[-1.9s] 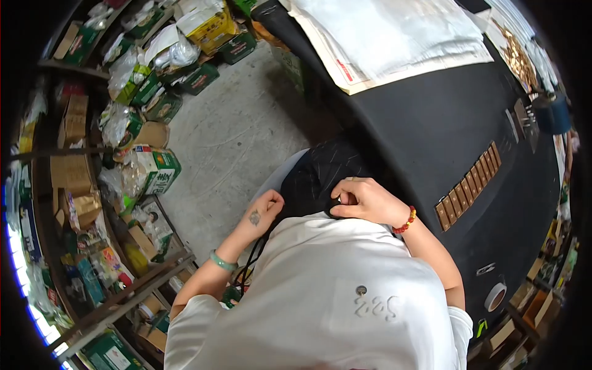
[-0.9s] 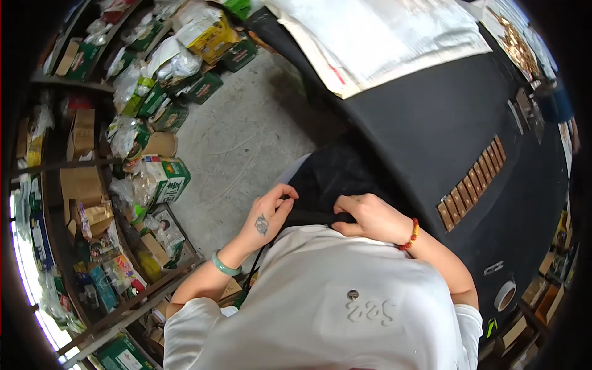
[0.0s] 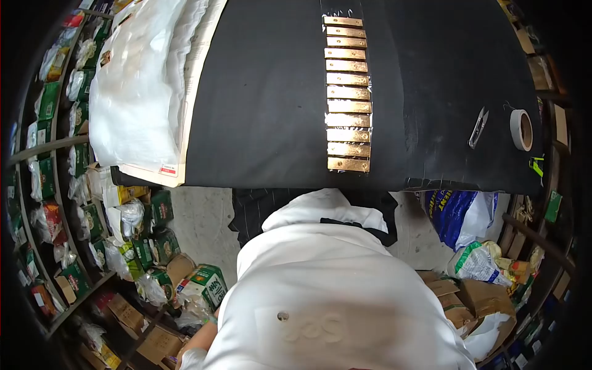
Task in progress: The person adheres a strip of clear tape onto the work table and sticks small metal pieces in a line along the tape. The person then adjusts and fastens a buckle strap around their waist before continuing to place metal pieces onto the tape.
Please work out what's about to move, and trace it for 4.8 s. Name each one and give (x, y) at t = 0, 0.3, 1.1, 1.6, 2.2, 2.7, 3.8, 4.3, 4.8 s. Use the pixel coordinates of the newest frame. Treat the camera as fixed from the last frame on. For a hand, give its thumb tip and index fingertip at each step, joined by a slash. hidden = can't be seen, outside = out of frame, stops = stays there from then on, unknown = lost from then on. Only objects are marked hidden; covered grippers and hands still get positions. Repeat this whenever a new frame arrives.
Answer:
left hand: (230, 297)/(234, 285) (241, 293)/(246, 281) (234, 279)/(249, 270) (247, 274)/(257, 273) (224, 234)/(229, 236) (227, 272)/(228, 271) (252, 283)/(258, 283) (229, 283)/(236, 292) (253, 283)/(251, 278)
right hand: (376, 272)/(375, 262) (389, 274)/(382, 261) (306, 236)/(291, 213) (264, 258)/(241, 248) (256, 258)/(239, 246) (253, 269)/(240, 265) (256, 283)/(252, 266) (246, 286)/(245, 265) (251, 260)/(243, 241)

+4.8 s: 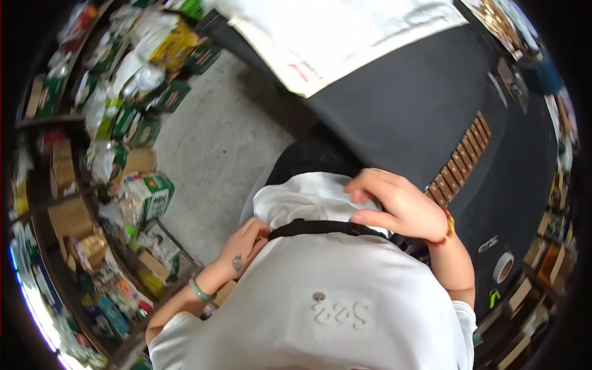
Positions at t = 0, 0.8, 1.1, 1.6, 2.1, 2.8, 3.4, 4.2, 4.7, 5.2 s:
left hand: (268, 238)/(267, 231) (251, 230)/(258, 224) (330, 200)/(341, 198) (383, 250)/(388, 232) (387, 253)/(392, 238) (382, 255)/(389, 242) (374, 248)/(383, 235) (262, 221)/(252, 221) (305, 214)/(304, 203) (317, 211)/(313, 207)
right hand: (351, 223)/(351, 201) (379, 291)/(379, 286) (393, 258)/(406, 246) (398, 254)/(407, 242) (417, 245)/(409, 250) (408, 264)/(402, 279) (411, 290)/(408, 295) (386, 243)/(386, 227) (387, 252)/(388, 240) (388, 260)/(389, 252)

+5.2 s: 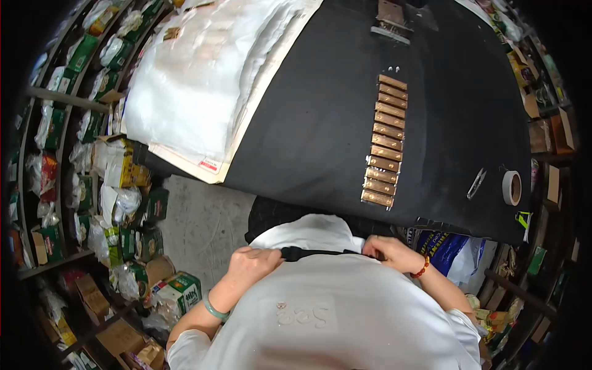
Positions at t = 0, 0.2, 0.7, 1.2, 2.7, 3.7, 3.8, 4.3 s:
left hand: (277, 259)/(273, 258) (268, 269)/(262, 266) (293, 263)/(294, 256) (262, 252)/(261, 249) (295, 265)/(288, 251) (292, 267)/(288, 252) (290, 268)/(286, 253) (298, 258)/(296, 245)
right hand: (371, 265)/(368, 257) (369, 264)/(366, 256) (351, 253)/(348, 248) (311, 255)/(307, 247) (294, 255)/(299, 254) (304, 247)/(314, 255) (305, 248)/(315, 255) (345, 260)/(342, 251)

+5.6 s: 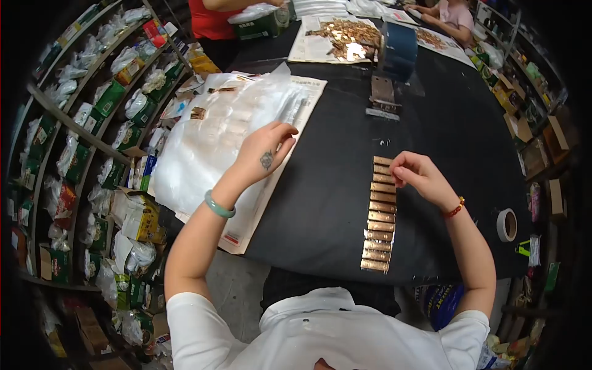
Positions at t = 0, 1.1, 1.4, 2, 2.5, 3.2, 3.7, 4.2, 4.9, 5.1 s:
gold rectangular metal piece: (198, 111) (198, 111) (198, 111) (202, 112) (189, 106) (391, 133) (387, 150) (384, 153) stops
gold rectangular metal piece: (197, 114) (197, 114) (197, 114) (201, 114) (190, 110) (370, 129) (356, 126) (363, 124) (381, 140) (387, 143)
left hand: (292, 145)/(292, 137) (379, 185)/(384, 160) (337, 159)/(335, 127) (202, 115)/(196, 109) (173, 102)/(190, 100) (387, 124)/(387, 125) (356, 120)/(366, 125) (363, 122)/(371, 127) (384, 140)/(384, 143) (378, 140)/(378, 145)
right hand: (395, 173)/(393, 177) (436, 187)/(434, 187) (391, 149)/(388, 148) (226, 87)/(229, 83) (233, 80)/(237, 77) (396, 133)/(394, 132) (396, 154)/(395, 151) (395, 156)/(395, 154) (395, 148)/(392, 143) (394, 145)/(391, 140)

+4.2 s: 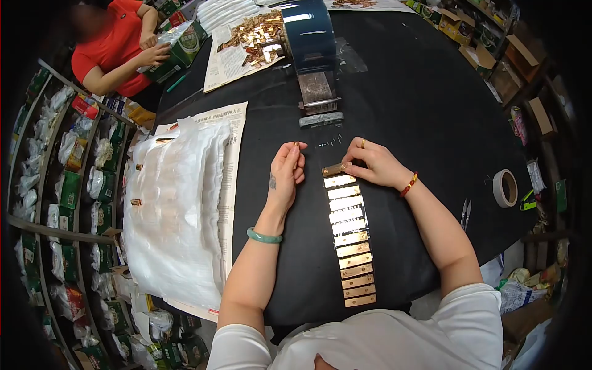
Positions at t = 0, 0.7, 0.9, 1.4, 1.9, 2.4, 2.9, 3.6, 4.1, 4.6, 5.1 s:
gold rectangular metal piece: (297, 148) (326, 158) (334, 159) (333, 158) (333, 160) (335, 166) stops
gold rectangular metal piece: (140, 166) (140, 166) (140, 166) (140, 166) (140, 166) (140, 166) (140, 166) (140, 166) (180, 152) (239, 136) (315, 122)
left hand: (294, 147)/(308, 146) (327, 160)/(330, 160) (322, 159)/(324, 164) (305, 162)/(313, 158) (323, 168)/(330, 158) (154, 172)/(150, 149) (140, 197)/(134, 194) (106, 185)/(117, 184) (141, 157)/(137, 168) (136, 160)/(131, 161) (298, 123)/(300, 128)
right hand: (349, 170)/(349, 166) (345, 161)/(340, 156) (342, 161)/(337, 155) (348, 158)/(345, 155) (349, 159)/(344, 154) (352, 146)/(348, 145) (352, 147)/(348, 146) (351, 149)/(347, 147) (353, 148)/(349, 145) (355, 145)/(351, 142) (342, 129)/(337, 128)

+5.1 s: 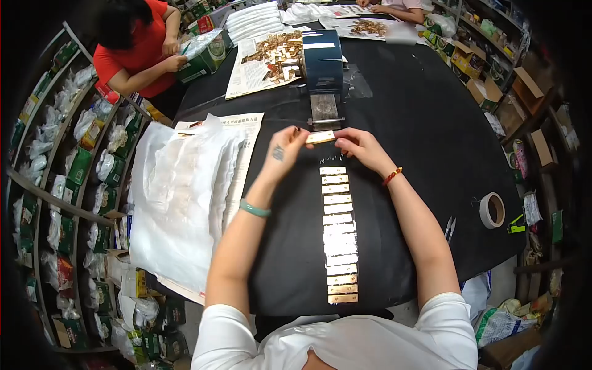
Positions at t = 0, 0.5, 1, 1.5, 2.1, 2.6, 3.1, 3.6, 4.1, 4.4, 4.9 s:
gold rectangular metal piece: (320, 137) (331, 157) (331, 161) (328, 159) (332, 170) (332, 171) (333, 172) (334, 169) (334, 162) (328, 159) (333, 170)
gold rectangular metal piece: hidden hidden (312, 159) (306, 154) (299, 147) (313, 174) (319, 191) (320, 195) (318, 183) (322, 176) (305, 159)
left hand: (305, 134)/(307, 139) (314, 151)/(316, 157) (313, 160)/(320, 158) (318, 158)/(318, 164) (309, 151)/(312, 159) (316, 158)/(320, 160) (325, 177)/(331, 182) (326, 179)/(332, 184) (324, 164)/(326, 171) (322, 161)/(325, 170) (307, 147)/(312, 152)
right hand: (342, 144)/(338, 143) (341, 159)/(340, 156) unknown

